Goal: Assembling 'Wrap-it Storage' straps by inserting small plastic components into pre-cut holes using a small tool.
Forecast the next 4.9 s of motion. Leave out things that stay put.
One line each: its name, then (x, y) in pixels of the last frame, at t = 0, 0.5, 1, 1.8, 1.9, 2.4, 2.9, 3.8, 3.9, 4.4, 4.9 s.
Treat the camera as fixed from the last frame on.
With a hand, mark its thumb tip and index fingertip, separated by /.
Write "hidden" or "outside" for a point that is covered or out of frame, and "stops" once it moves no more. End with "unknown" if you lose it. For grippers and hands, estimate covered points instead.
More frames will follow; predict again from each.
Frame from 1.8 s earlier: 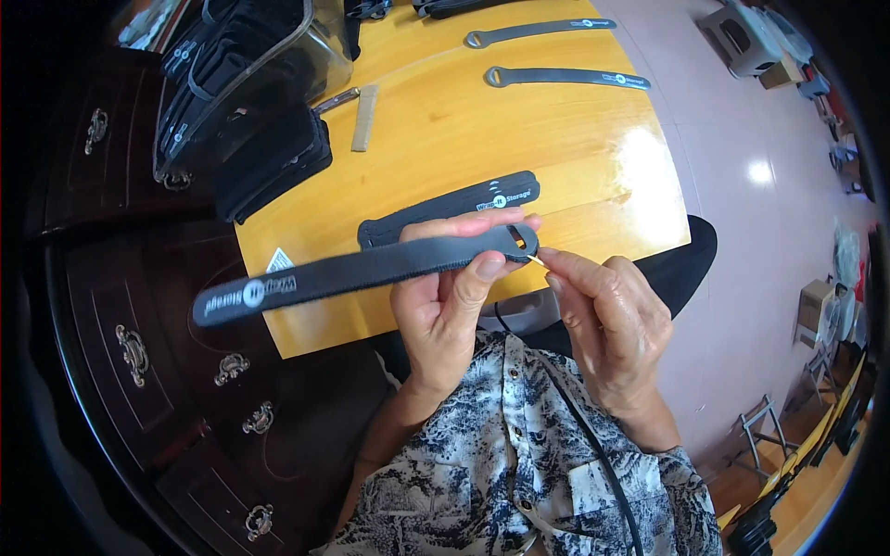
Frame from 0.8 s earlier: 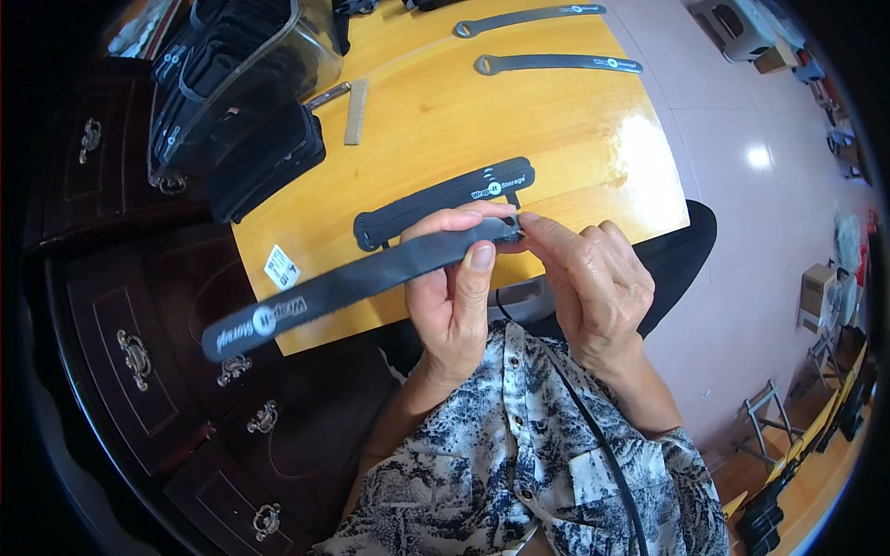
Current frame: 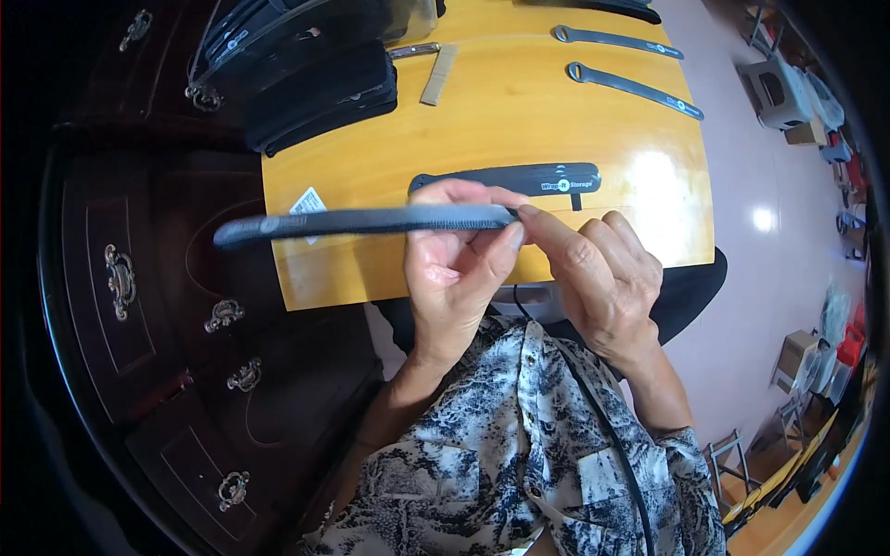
bunch of gray Wrap-It straps: (369, 220) (324, 253) (323, 222) (345, 206) (346, 203) (337, 185) (432, 212) (468, 158) (484, 151) (618, 265) (532, 182)
gray Wrap-It strap: hidden hidden hidden hidden hidden hidden hidden hidden hidden (841, 183) (726, 173)
wooden toothpick: hidden hidden (459, 241) (514, 111) (507, 104) (515, 113) (515, 113) (515, 113) (515, 113) hidden hidden
left hand: (518, 230)/(484, 193) (437, 243)/(453, 226) (452, 246)/(459, 245) (429, 260)/(451, 248) (430, 253)/(452, 242) (444, 244)/(464, 228) (468, 341)/(507, 343) (516, 286)/(530, 284) (530, 283)/(541, 282) (570, 384)/(547, 381) (524, 295)/(501, 319)
right hand: (548, 257)/(536, 208) (483, 264)/(463, 229) (484, 251)/(469, 228) (528, 113)/(527, 102) (522, 108)/(524, 97) (461, 245)/(486, 226) (508, 296)/(539, 322) (536, 428)/(525, 237) (517, 368)/(519, 243) unknown

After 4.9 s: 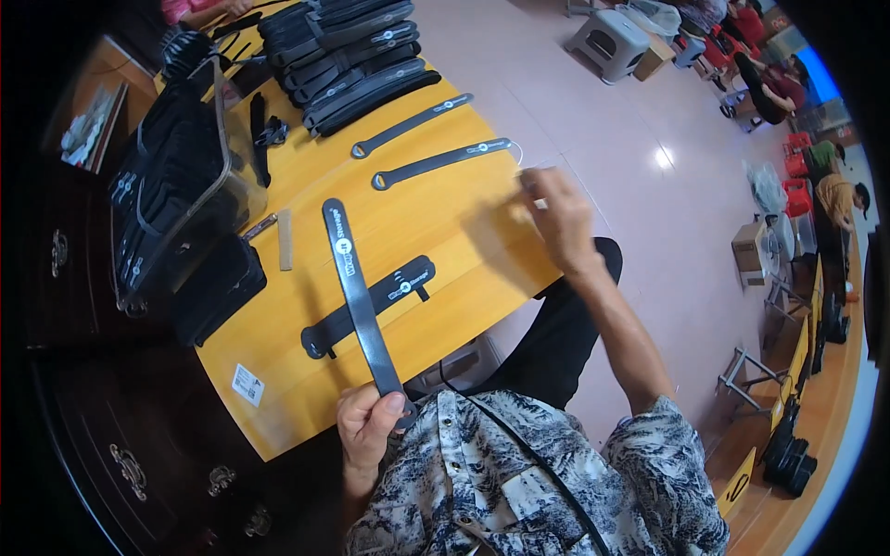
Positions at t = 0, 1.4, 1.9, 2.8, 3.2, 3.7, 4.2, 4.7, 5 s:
bunch of gray Wrap-It straps: (362, 309) (333, 319) (328, 329) (256, 374) (302, 345) (323, 293) (299, 327) (293, 327) (278, 347)
gray Wrap-It strap: (530, 185) (444, 184) stops
wooden toothpick: hidden hidden hidden hidden (617, 148) (562, 218) (468, 331) (441, 340) (409, 330)
left hand: (391, 394)/(393, 415) (364, 379)/(379, 388) (362, 387)/(378, 394) (312, 424)/(329, 409) (381, 406)/(385, 373) (399, 360)/(400, 310) (373, 356)/(379, 319) (393, 344)/(374, 307) (360, 346)/(348, 305)
right hand: (527, 188)/(528, 176) (451, 185)/(445, 151) (448, 184)/(442, 152) (357, 254)/(363, 242) (620, 160)/(606, 158) (658, 223)/(653, 213) (472, 339)/(470, 328) (423, 353)/(421, 329) (432, 335)/(434, 331)

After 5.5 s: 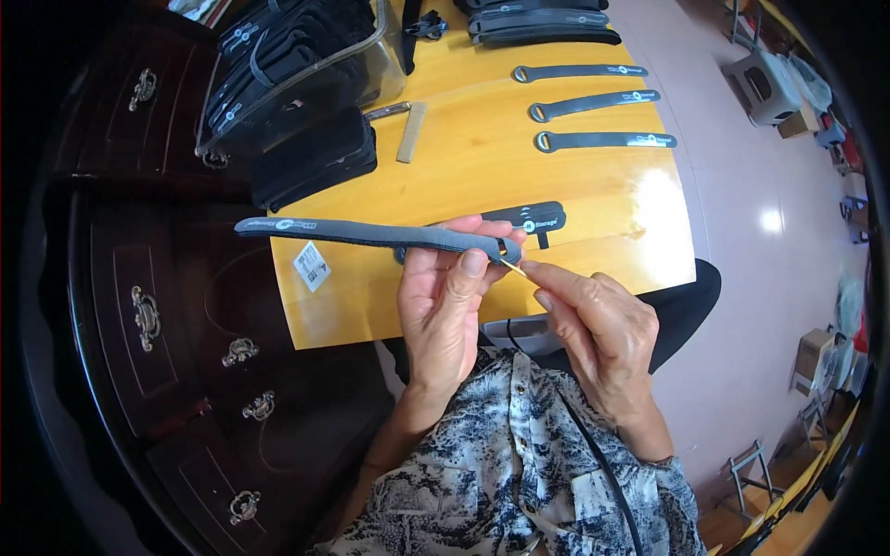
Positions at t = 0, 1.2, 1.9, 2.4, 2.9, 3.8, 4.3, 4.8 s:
bunch of gray Wrap-It straps: (378, 235) hidden (362, 277) (350, 268) (326, 298) (339, 300) (382, 263) (350, 284)
wooden toothpick: (515, 268) (494, 263) (488, 257) (466, 278) (427, 286) (413, 312) (408, 322) (406, 314)
right hand: (540, 308)/(539, 265) (532, 303)/(523, 258) (519, 293)/(511, 259) (499, 293)/(491, 253) (472, 296)/(466, 278) (452, 334)/(427, 311) (443, 328)/(434, 314) (454, 329)/(434, 305)

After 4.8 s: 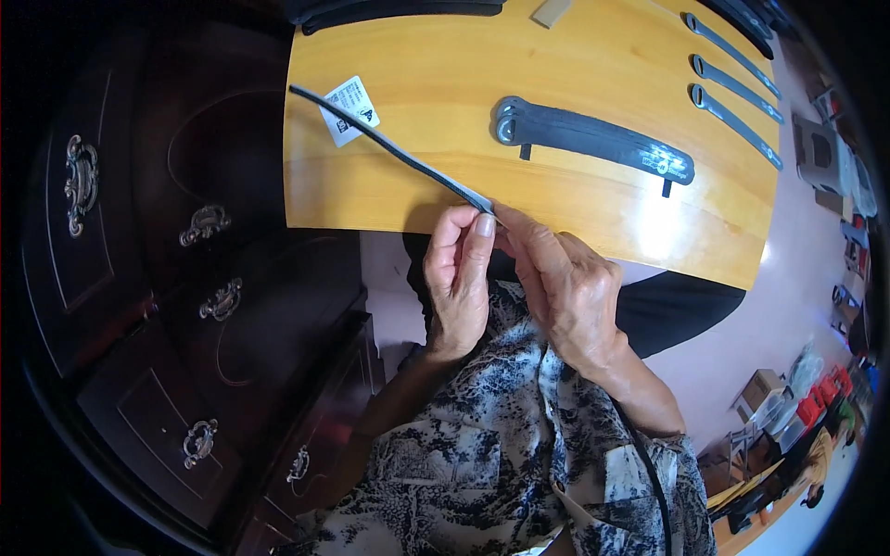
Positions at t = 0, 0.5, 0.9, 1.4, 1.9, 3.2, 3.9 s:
bunch of gray Wrap-It straps: (394, 149) (394, 132) (362, 137) (343, 104) (384, 59) (528, 123) (735, 234)
wooden toothpick: (506, 218) (510, 207) hidden hidden hidden (594, 76) (594, 76)
left hand: (483, 222)/(491, 216) (479, 213)/(494, 210) (458, 216)/(473, 208) (464, 192)/(478, 192) (498, 225)/(503, 232) (565, 300)/(577, 304) (672, 388)/(624, 399)
right hand: (525, 248)/(515, 211) (533, 212)/(504, 209) (604, 127)/(599, 113) (519, 199)/(541, 175) (526, 243)/(553, 225) (562, 344)/(609, 315) (663, 396)/(686, 395)

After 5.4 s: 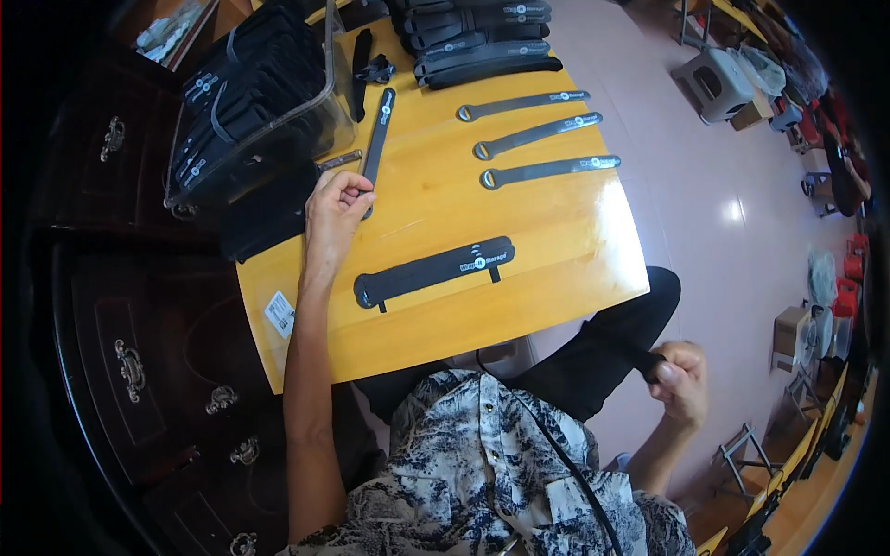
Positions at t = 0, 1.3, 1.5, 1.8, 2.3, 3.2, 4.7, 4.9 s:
bunch of gray Wrap-It straps: (375, 150) (376, 196) stops
gray Wrap-It strap: (633, 353) (456, 327) (465, 327) (455, 319) (455, 312) stops
left hand: (370, 196)/(365, 189) (392, 344)/(392, 330) (390, 346)/(392, 327) (380, 339)/(375, 331) (380, 334)/(369, 326) stops
right hand: (660, 364)/(658, 386) (531, 316)/(534, 309) (550, 307)/(554, 307) (557, 297)/(562, 300) (562, 286)/(570, 291) (565, 282)/(573, 287) (551, 282)/(562, 289) (550, 283)/(561, 288)

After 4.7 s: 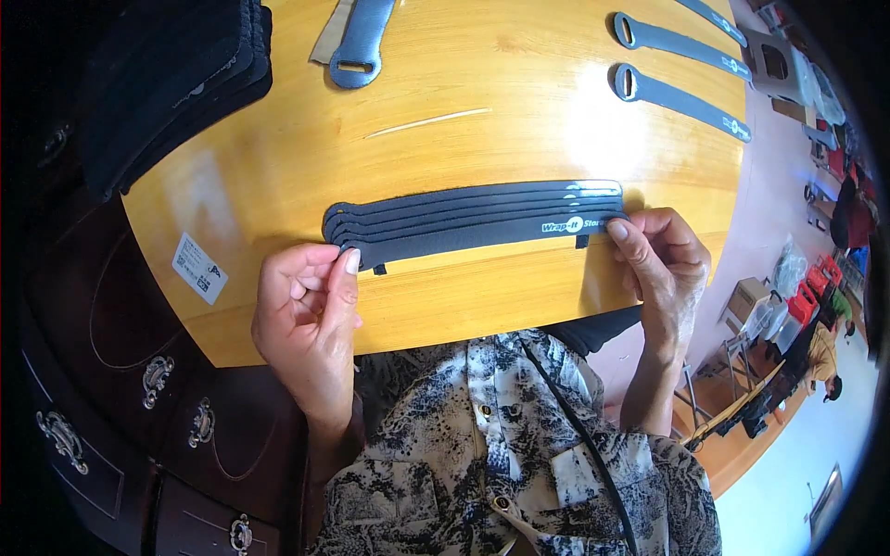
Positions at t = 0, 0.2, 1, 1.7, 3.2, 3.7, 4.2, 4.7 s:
gray Wrap-It strap: (687, 104) (687, 104) (687, 104) (687, 104) (487, 259) (483, 257) (478, 243) (477, 240)
gray Wrap-It strap: (476, 236) (475, 237) (475, 224) (482, 215) stops
left hand: (351, 257)/(330, 254) (351, 257)/(330, 254) (353, 245)/(347, 244) (458, 266)/(460, 183) (376, 284)/(382, 269) (366, 282)/(358, 267) (366, 269)/(346, 263) (366, 264)/(346, 259)
right hand: (616, 222)/(622, 232) (614, 223)/(621, 231) (611, 201)/(628, 207) (543, 196)/(575, 209) (597, 246)/(594, 237) (618, 249)/(623, 248) (629, 237)/(632, 240) (629, 231)/(631, 235)

